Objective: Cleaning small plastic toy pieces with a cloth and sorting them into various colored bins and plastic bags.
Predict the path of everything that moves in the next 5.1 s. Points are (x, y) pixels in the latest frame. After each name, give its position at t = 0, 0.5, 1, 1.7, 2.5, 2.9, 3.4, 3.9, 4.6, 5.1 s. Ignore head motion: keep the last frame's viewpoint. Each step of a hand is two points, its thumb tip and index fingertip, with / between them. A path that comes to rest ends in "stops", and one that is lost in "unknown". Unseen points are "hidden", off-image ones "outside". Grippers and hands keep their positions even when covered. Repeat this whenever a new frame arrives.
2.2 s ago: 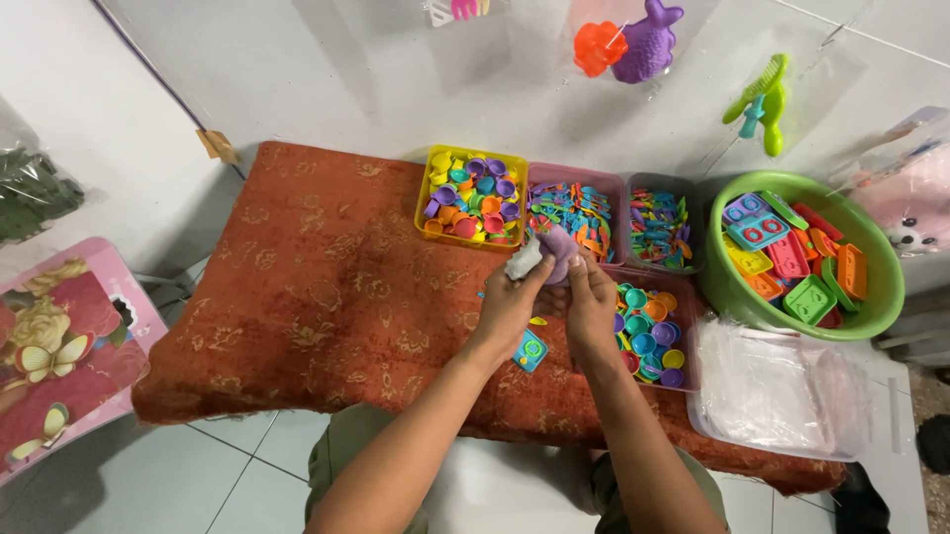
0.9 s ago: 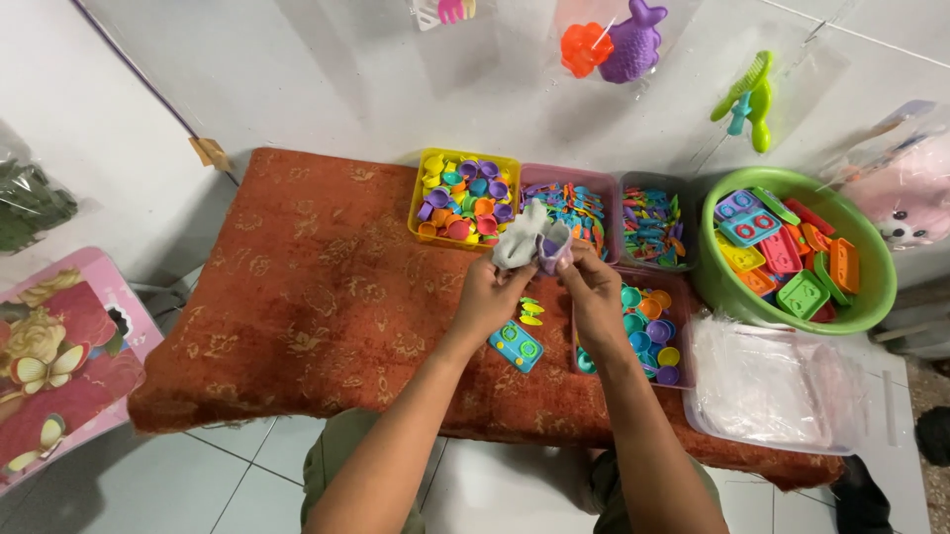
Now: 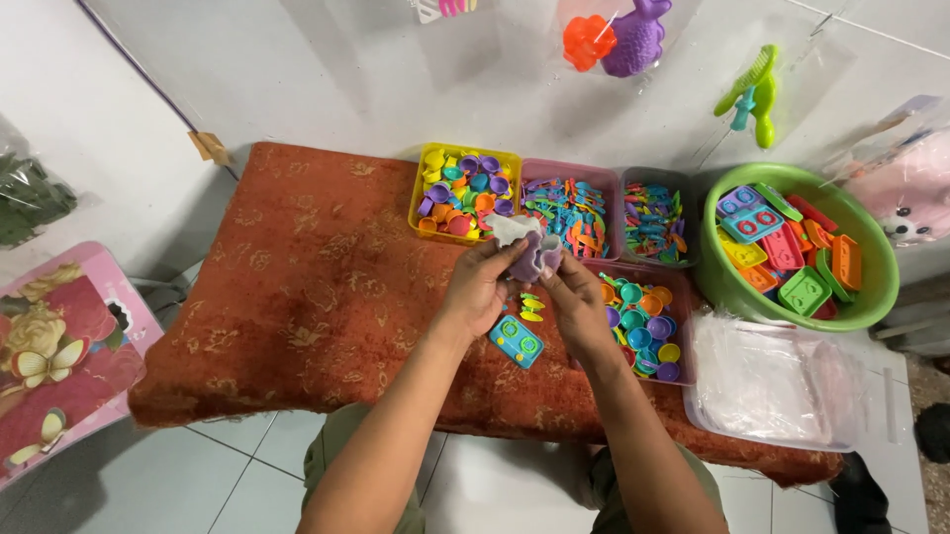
left hand: (527, 243)/(522, 251) (533, 259)/(533, 250) (537, 261)/(536, 242) (544, 264)/(538, 242) (518, 245)/(517, 255) (543, 260)/(536, 249) (548, 273)/(539, 253) (545, 260)/(536, 264) (539, 270)/(532, 262) (542, 274)/(534, 248)
right hand: (540, 270)/(536, 276) (550, 269)/(539, 270) (550, 268)/(542, 266) (555, 269)/(545, 262) (551, 270)/(544, 260) (558, 258)/(547, 263) (558, 262)/(550, 252) (556, 263)/(550, 252) (562, 263)/(547, 258) (560, 265)/(546, 263)

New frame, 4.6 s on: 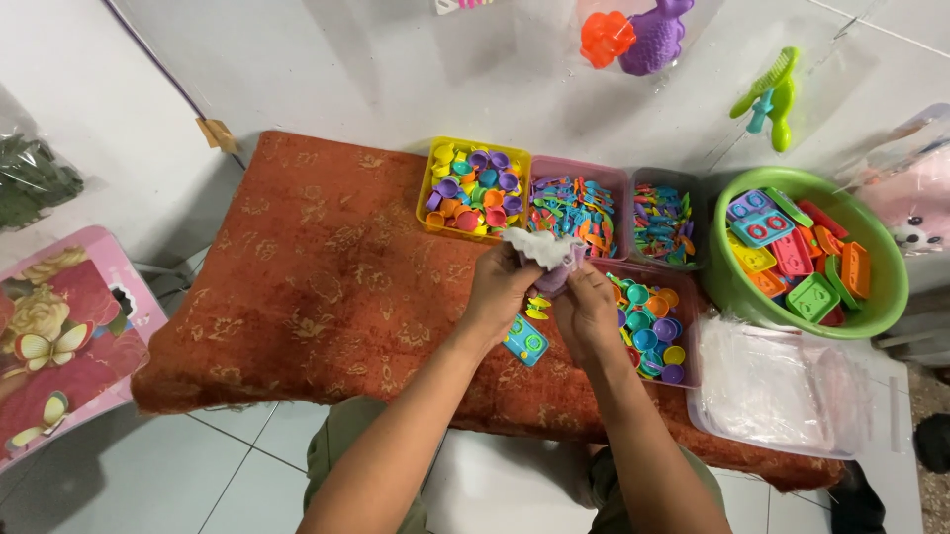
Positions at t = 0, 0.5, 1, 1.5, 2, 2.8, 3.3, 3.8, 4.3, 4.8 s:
white and purple cloth: (548, 257) (546, 254) (541, 255) (545, 248) (552, 267) (548, 295) (540, 265) (533, 274) (523, 264) (554, 284)
purple toy cup: hidden hidden hidden hidden (558, 246) (550, 256) (533, 257) (515, 263) (531, 259) (549, 254)
left hand: (550, 267)/(544, 258) (553, 271)/(545, 244) (556, 259)/(542, 255) (545, 239)/(536, 240) (541, 245)/(527, 211) (556, 268)/(565, 238) (532, 242)/(527, 278) (519, 247)/(520, 289) (514, 250)/(521, 286) (545, 248)/(548, 253)
right hand: (574, 260)/(559, 255) (572, 262)/(557, 260) (563, 265)/(546, 260) (563, 261)/(553, 255) (553, 266)/(562, 258) (553, 290)/(555, 261) (547, 282)/(533, 275) (524, 287)/(521, 290) (545, 278)/(518, 266) (555, 283)/(540, 272)

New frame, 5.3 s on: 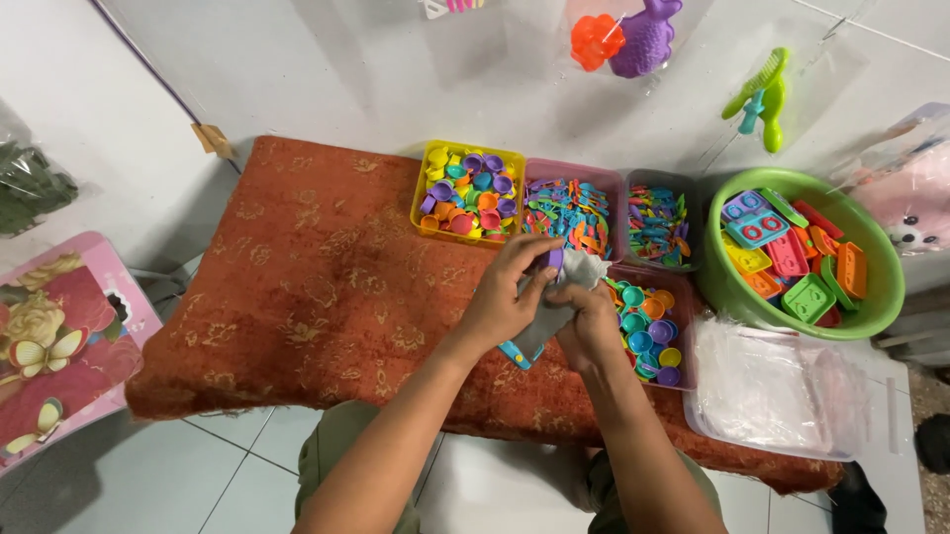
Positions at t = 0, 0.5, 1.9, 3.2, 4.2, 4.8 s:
white and purple cloth: (561, 298) (534, 268) (530, 283) (553, 249) (581, 254) (542, 265)
purple toy cup: (555, 258) (531, 255) (519, 278) (529, 249) (495, 261) hidden
left hand: (552, 266)/(568, 239) (525, 239)/(520, 285) (511, 255)/(525, 283) (523, 245)/(523, 236) (507, 269)/(501, 256) (508, 312)/(491, 285)
right hand: (547, 295)/(556, 273) (540, 286)/(524, 279) (545, 280)/(523, 281) (565, 265)/(538, 273) (598, 241)/(578, 243) (594, 243)/(586, 249)

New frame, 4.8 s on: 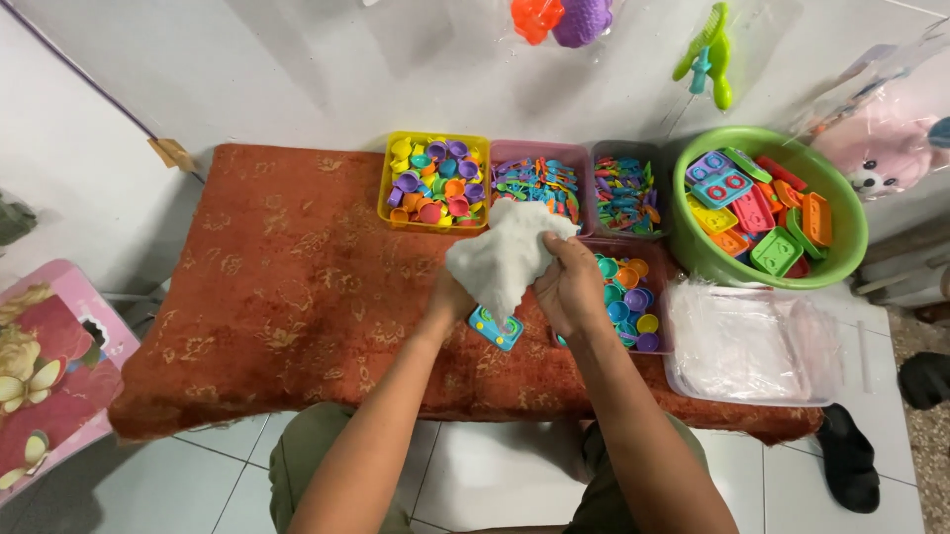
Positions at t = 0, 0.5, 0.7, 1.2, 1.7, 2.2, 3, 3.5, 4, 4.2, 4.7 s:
white and purple cloth: (506, 255) (476, 265) (475, 260) (477, 264) (478, 267) (476, 269) (505, 291) (507, 269) (494, 270) (482, 260) (472, 253)
purple toy frying pan: hidden hidden hidden hidden hidden hidden (525, 258) (514, 240) (504, 246) (493, 243) (466, 235)
left hand: (480, 305)/(461, 280) (488, 305)/(468, 288) (446, 311)/(431, 299) (422, 326)/(414, 323) (416, 321)/(415, 324) (479, 269)/(485, 278) (504, 258)/(508, 259) (497, 249)/(501, 243) (502, 261)/(494, 229) (474, 239)/(470, 225) (465, 245)/(442, 224)
right hand: (550, 229)/(542, 235) (607, 263)/(607, 264) (610, 291)/(610, 286) (631, 270)/(625, 267) (589, 290)/(588, 286) (603, 282)/(600, 282) (537, 252)/(543, 254) (540, 252)/(530, 243) (521, 246)/(520, 233) (510, 257)/(510, 250) (487, 286)/(491, 282)

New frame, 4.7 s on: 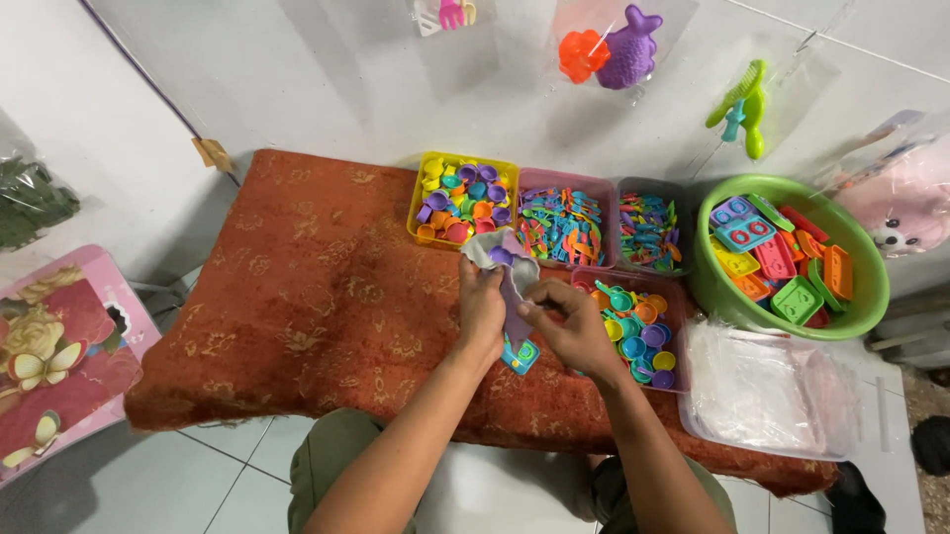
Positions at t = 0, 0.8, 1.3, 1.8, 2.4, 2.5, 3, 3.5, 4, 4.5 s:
white and purple cloth: (506, 274) (533, 281) (541, 297) (536, 303) (532, 299) (533, 302) (534, 302) (531, 308) (528, 302) (523, 312)
purple toy frying pan: (502, 257) (530, 262) hidden hidden hidden hidden hidden hidden hidden (556, 295)
left hand: (500, 267)/(478, 244) (511, 263)/(521, 255) (533, 287)/(535, 276) (529, 293)/(531, 297) (523, 290)/(531, 285) (528, 298)/(537, 278) (535, 302)/(543, 276) (531, 290)/(534, 282) (522, 289)/(534, 287) (534, 295)/(519, 312)
right hand: (521, 308)/(524, 305) (544, 289)/(541, 283) (557, 295)/(550, 295) (558, 293)/(551, 291) (551, 293)/(546, 293) (554, 293)/(549, 293) (557, 292)/(552, 293) (549, 299)/(545, 293) (538, 298)/(538, 296) (550, 300)/(551, 294)

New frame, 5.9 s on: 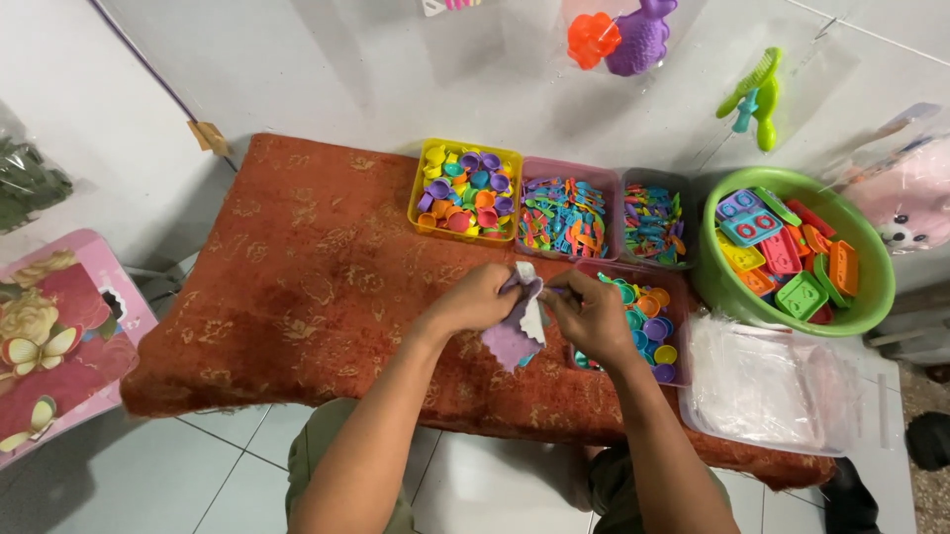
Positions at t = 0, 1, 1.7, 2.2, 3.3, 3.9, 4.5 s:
white and purple cloth: (517, 314) (521, 290) (523, 289) (525, 290) (529, 287) (523, 278) (526, 275)
left hand: (520, 294)/(514, 306) (529, 277)/(516, 283) (529, 278)/(523, 286) (526, 283)/(529, 276) (526, 287)/(537, 265) (524, 269)/(522, 267) (517, 271)/(531, 264)

